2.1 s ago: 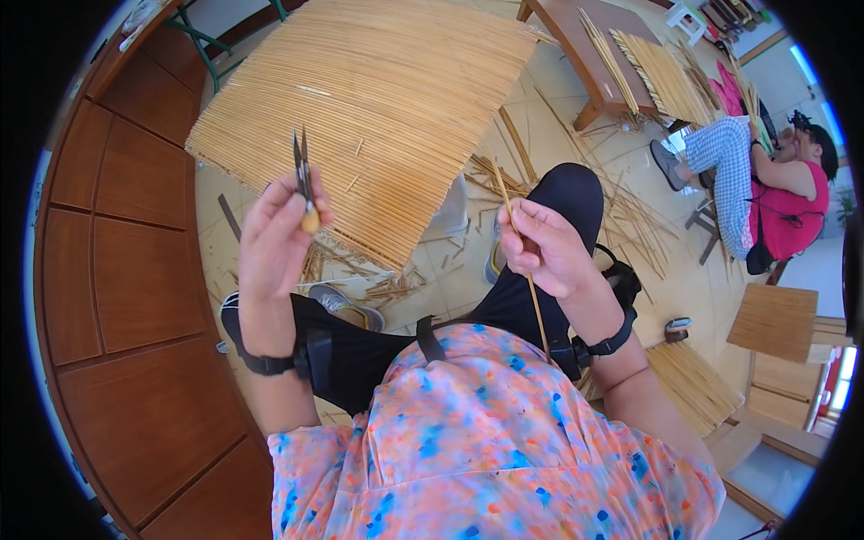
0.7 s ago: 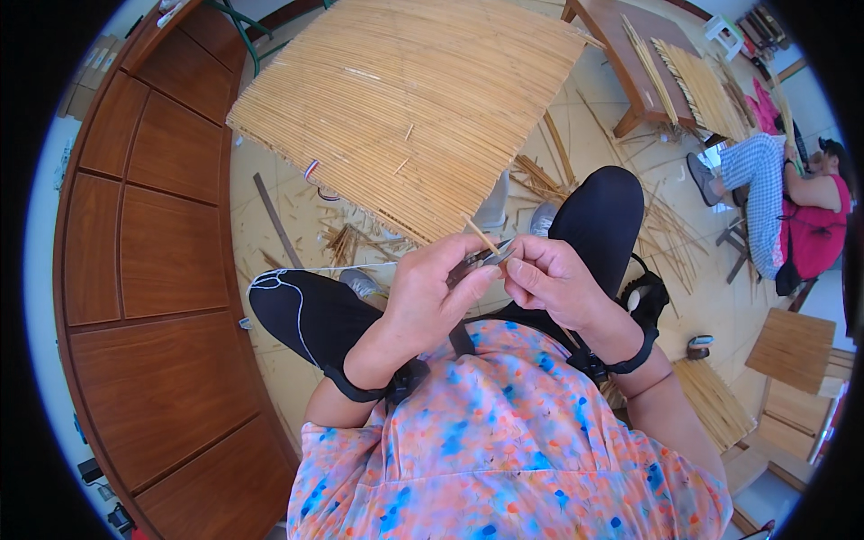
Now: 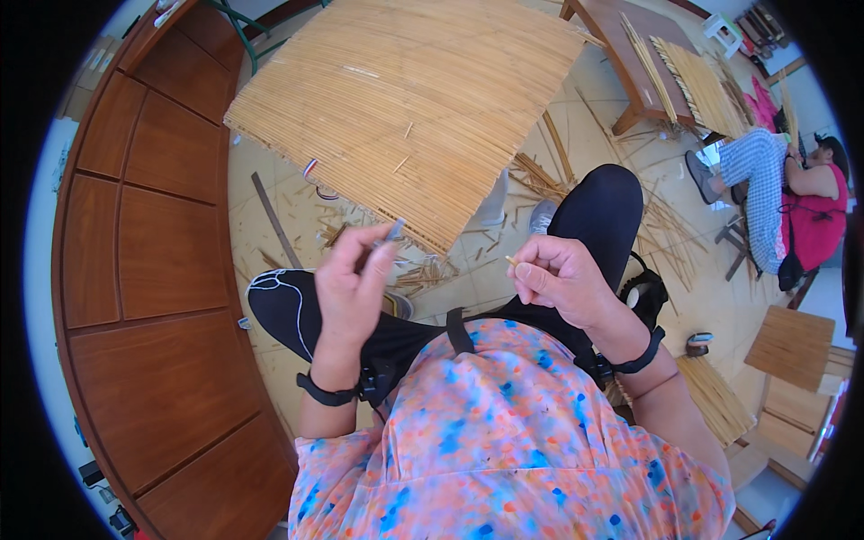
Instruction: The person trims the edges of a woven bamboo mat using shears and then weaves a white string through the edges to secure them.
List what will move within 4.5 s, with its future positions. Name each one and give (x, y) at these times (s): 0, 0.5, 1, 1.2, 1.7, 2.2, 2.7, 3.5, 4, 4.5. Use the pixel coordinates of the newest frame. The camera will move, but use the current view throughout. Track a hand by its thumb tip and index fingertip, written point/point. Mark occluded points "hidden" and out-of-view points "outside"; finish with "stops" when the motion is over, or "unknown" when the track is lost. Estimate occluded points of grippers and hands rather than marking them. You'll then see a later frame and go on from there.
metal shears with yellow handle: (390, 235) (356, 136) (351, 144) stops
long thin bamboo stick: (517, 265) (543, 254) (549, 248) (547, 247) (555, 255) (515, 300) (505, 298) (507, 295) (509, 298) (540, 300)
small bamboo peg: (401, 165) (401, 165) hidden hidden hidden (482, 291) (460, 292) (489, 294) (492, 297) hidden
left hand: (385, 247)/(386, 229) (359, 151)/(352, 131) (395, 162)/(390, 157) (398, 169)/(397, 167) (414, 196)/(415, 194) (476, 297)/(484, 284) (463, 297)/(467, 281) (459, 307)/(483, 291) (462, 306)/(482, 292) (462, 318)/(478, 298)
right hand: (516, 267)/(514, 275) (540, 266)/(524, 249) (553, 259)/(535, 241) (552, 259)/(533, 240) (557, 265)/(542, 249) (519, 306)/(514, 301) (503, 305)/(500, 298) (505, 302)/(497, 288) (507, 303)/(498, 290) (504, 304)/(498, 295)

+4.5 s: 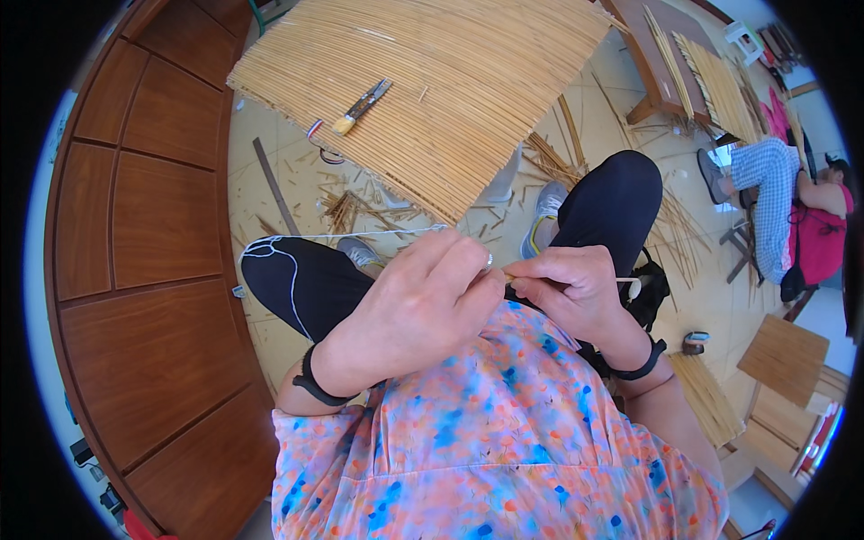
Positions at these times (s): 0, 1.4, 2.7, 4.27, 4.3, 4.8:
long thin bamboo stick: (553, 281) (518, 265) (520, 261) (510, 244) (508, 243) (486, 247)
small bamboo peg: hidden (497, 253) (497, 249) (494, 234) (493, 232) (468, 235)
left hand: (472, 294)/(492, 273) (491, 264)/(488, 251) (495, 256)/(493, 243) (494, 243)/(496, 228) (492, 242)/(493, 225) (457, 233)/(456, 226)
right hand: (515, 282)/(511, 272) (514, 271)/(508, 259) (517, 268)/(506, 255) (512, 249)/(500, 242) (510, 249)/(499, 244) (490, 251)/(488, 247)

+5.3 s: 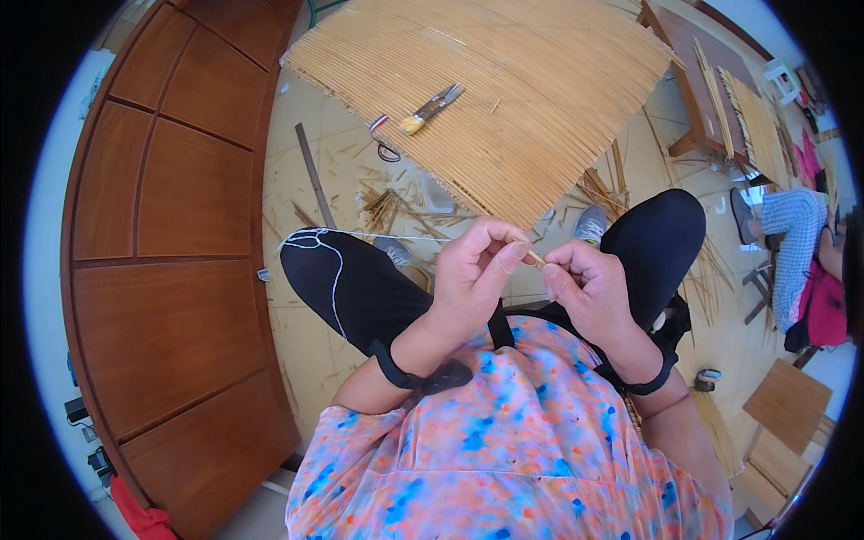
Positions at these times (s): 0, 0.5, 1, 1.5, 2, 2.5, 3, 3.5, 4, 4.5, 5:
long thin bamboo stick: (541, 263) (541, 248) (543, 231) (524, 232) (504, 219) (496, 211) (501, 216) stops
left hand: (519, 248)/(521, 243) (425, 191)/(434, 192) (439, 173)/(452, 178) stops
right hand: (544, 269)/(545, 268) (542, 254)/(541, 246) (523, 220)/(524, 214) (513, 220)/(512, 215) (516, 229)/(511, 218) (512, 226)/(506, 210) (512, 227)/(508, 212) (513, 232)/(509, 214) (515, 233)/(510, 215) stops

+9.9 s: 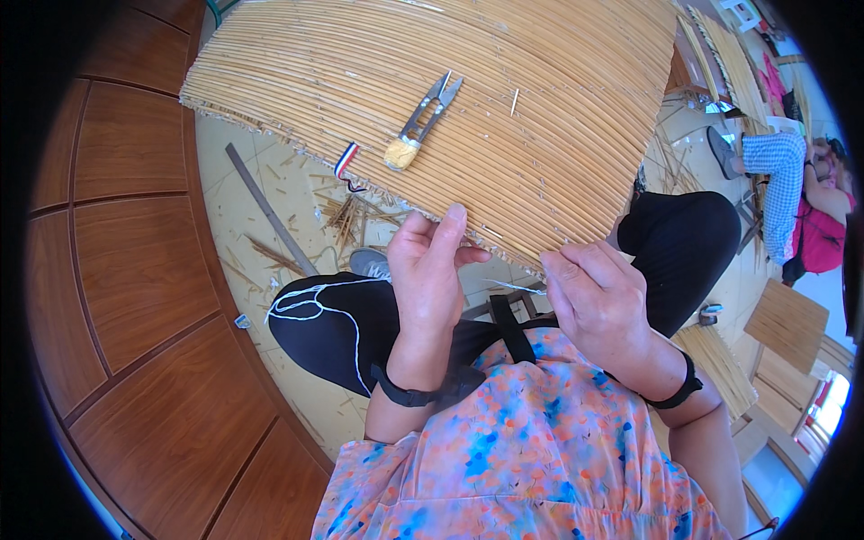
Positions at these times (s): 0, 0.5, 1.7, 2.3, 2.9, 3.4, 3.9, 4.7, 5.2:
long thin bamboo stick: (542, 261) (541, 260) (524, 246) (574, 271) (578, 282) (575, 280) (576, 283) (583, 293) (584, 289)
woven bamboo mat: (479, 77) (479, 77) (479, 76) (483, 73) (489, 72) (488, 72) (490, 69) (498, 75) (496, 76)
left hand: (452, 209)/(460, 203) (452, 208)/(460, 203) (453, 208)/(458, 202) (453, 208)/(461, 203) (450, 206)/(457, 194) (480, 211)/(486, 209) (470, 210)/(478, 212) (532, 248)/(535, 252) (527, 246)/(530, 253)

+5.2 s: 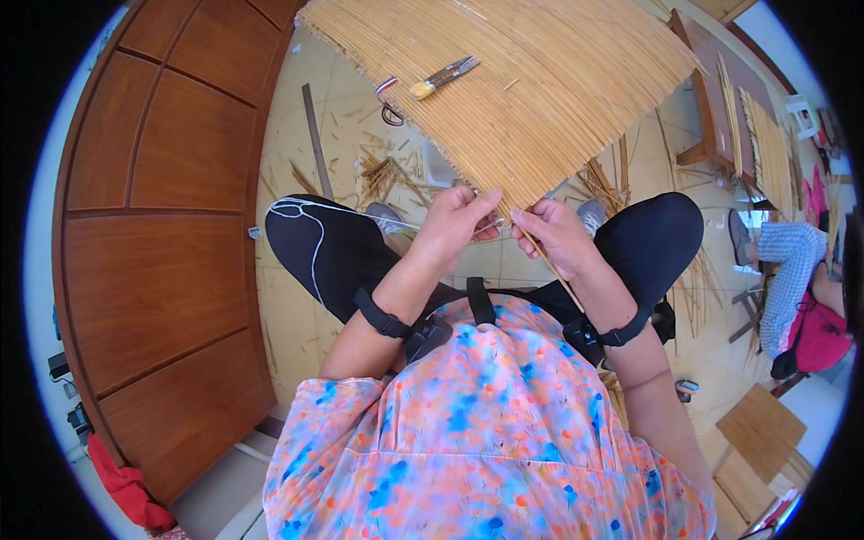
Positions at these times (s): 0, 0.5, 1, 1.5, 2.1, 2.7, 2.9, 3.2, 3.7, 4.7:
long thin bamboo stick: (539, 250) (545, 257) (544, 254) (546, 259) (522, 209) (526, 208) (528, 208) (525, 209) (523, 208) (518, 215)
white string: (302, 209) (304, 208) (325, 269) (288, 268) (283, 270) (276, 293) (278, 299) (280, 313) (289, 317) (427, 225)
left hand: (496, 191)/(500, 204) (482, 226)/(475, 218) (280, 288)/(280, 288) (126, 337)/(129, 341) (101, 368)/(104, 372) (99, 430)/(102, 432) (102, 446)/(104, 446) (110, 459)/(112, 455) (82, 398)/(83, 397) (490, 166)/(473, 164)
right hand: (514, 210)/(510, 220) (515, 211)/(511, 219) (516, 209)/(509, 212) (511, 207)/(501, 209) (506, 207)/(499, 211) (506, 206)/(500, 211) (506, 205)/(501, 210) (505, 204)/(499, 209) (506, 207)/(501, 211) (501, 213)/(494, 212)

